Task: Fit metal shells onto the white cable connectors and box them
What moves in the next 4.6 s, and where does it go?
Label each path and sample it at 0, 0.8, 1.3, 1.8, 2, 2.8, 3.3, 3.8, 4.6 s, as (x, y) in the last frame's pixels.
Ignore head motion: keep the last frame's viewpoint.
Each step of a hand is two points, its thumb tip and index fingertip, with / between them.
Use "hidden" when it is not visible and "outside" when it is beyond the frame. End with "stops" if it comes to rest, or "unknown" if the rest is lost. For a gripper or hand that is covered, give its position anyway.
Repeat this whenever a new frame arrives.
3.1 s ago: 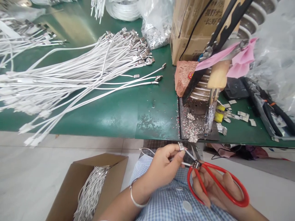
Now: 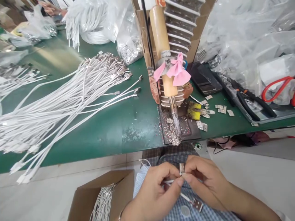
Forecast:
pair of white USB cables: (177, 187) (174, 187) (172, 183) (172, 166) (171, 162) (173, 158) (172, 158) (171, 159) (171, 160)
left hand: (181, 178)/(179, 184) (179, 178)/(182, 182) (179, 174)/(179, 181) (177, 155)/(176, 161) (178, 151)/(177, 156) (178, 146)/(178, 151) (179, 147)/(178, 151) (177, 148)/(177, 152) (176, 150)/(176, 156)
right hand: (184, 175)/(190, 181) (190, 171)/(186, 172) (188, 171)/(183, 170) (190, 157)/(188, 160) (191, 155)/(188, 157) (190, 151)/(188, 153) (190, 151)/(189, 153) (190, 153)/(187, 155) (191, 154)/(188, 159)

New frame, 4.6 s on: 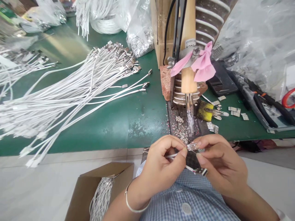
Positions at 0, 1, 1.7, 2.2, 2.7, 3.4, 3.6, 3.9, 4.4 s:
left hand: (185, 150)/(185, 155) (188, 144)/(187, 149) (187, 144)/(187, 149) (186, 145)/(187, 150) (186, 145)/(188, 149) (185, 148)/(187, 153) (185, 148)/(187, 154) (185, 147)/(187, 154) (186, 147)/(189, 153)
right hand: (201, 155)/(199, 160) (197, 147)/(199, 152) (198, 148)/(199, 152) (197, 149)/(199, 153) (198, 149)/(199, 153) (198, 153)/(199, 157) (199, 154)/(200, 159) (198, 154)/(200, 159) (197, 149)/(199, 154)

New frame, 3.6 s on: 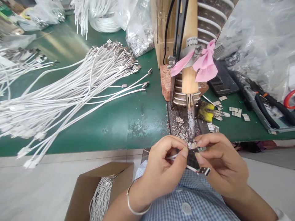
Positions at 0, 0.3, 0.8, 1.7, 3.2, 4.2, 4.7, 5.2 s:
left hand: (185, 150)/(188, 155) (186, 149)/(188, 156) (186, 148)/(190, 155) (184, 150)/(189, 156) (183, 156)/(187, 161) (183, 151)/(187, 155) (184, 148)/(189, 152) (184, 147)/(189, 153)
right hand: (199, 156)/(200, 161) (198, 156)/(201, 161) (197, 151)/(200, 156) (197, 150)/(199, 155) (199, 161)/(198, 167) (200, 161)/(199, 166) (201, 157)/(203, 163) (202, 158)/(203, 165)

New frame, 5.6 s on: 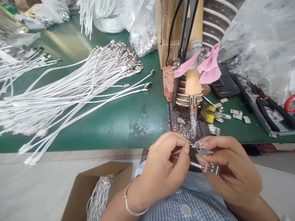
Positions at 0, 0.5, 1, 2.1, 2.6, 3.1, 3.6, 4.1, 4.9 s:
pair of white USB cables: (183, 157) (183, 158) (180, 167) outside hidden hidden hidden hidden hidden
pair of white USB cables: hidden hidden hidden hidden hidden (99, 108) (93, 113) (71, 213) (167, 188)
left hand: (185, 148)/(190, 152) (185, 149)/(190, 154) (180, 161)/(186, 163) (75, 201)/(71, 199) (61, 175)/(71, 170) (102, 106)/(99, 107) (95, 110)/(92, 116) outside/(46, 220) (168, 186)/(165, 191)
right hand: (206, 158)/(204, 165) (203, 161)/(201, 165) (202, 171)/(200, 177) (181, 183)/(183, 183) (169, 182)/(174, 187) unknown

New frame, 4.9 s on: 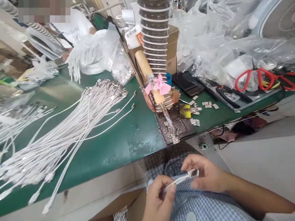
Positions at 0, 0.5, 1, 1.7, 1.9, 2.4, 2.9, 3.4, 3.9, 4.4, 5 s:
pair of white USB cables: (173, 184) (170, 179) (169, 177) (164, 162) (163, 157) (164, 148) (163, 146) (163, 147) (163, 147) stops
left hand: (174, 182)/(174, 190) (175, 179)/(180, 180) (177, 175)/(180, 182) (172, 158)/(172, 168) (171, 151)/(173, 159) (174, 142)/(175, 150) (173, 140)/(175, 148) (173, 141)/(174, 149) (173, 141)/(175, 150) (174, 141)/(175, 149) (173, 143)/(175, 152)
right hand: (191, 188)/(183, 173) (184, 170)/(182, 172) (183, 170)/(183, 174) (190, 150)/(182, 151) (187, 151)/(186, 153) (187, 142)/(186, 144) (186, 139)/(185, 142) (185, 140)/(184, 143) (185, 141)/(184, 143) (184, 140)/(184, 142) (186, 143)/(185, 146)

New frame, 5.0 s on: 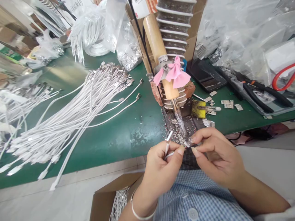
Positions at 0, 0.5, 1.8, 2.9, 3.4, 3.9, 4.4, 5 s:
red-handled scissors: (285, 77) (285, 77) (285, 77) (213, 198) (182, 190) (178, 184) stops
pair of white USB cables: (168, 153) (170, 158) (158, 168) (152, 167) stops
left hand: (180, 147)/(182, 157) (182, 151)/(182, 163) (169, 163)/(166, 166) (162, 164)/(164, 164) stops
right hand: (197, 150)/(196, 155) (198, 151)/(199, 157) (252, 127)/(257, 131) (203, 193)/(198, 182) (174, 182)/(172, 187) (174, 177)/(172, 184) (178, 176)/(173, 183) (176, 177)/(173, 185)

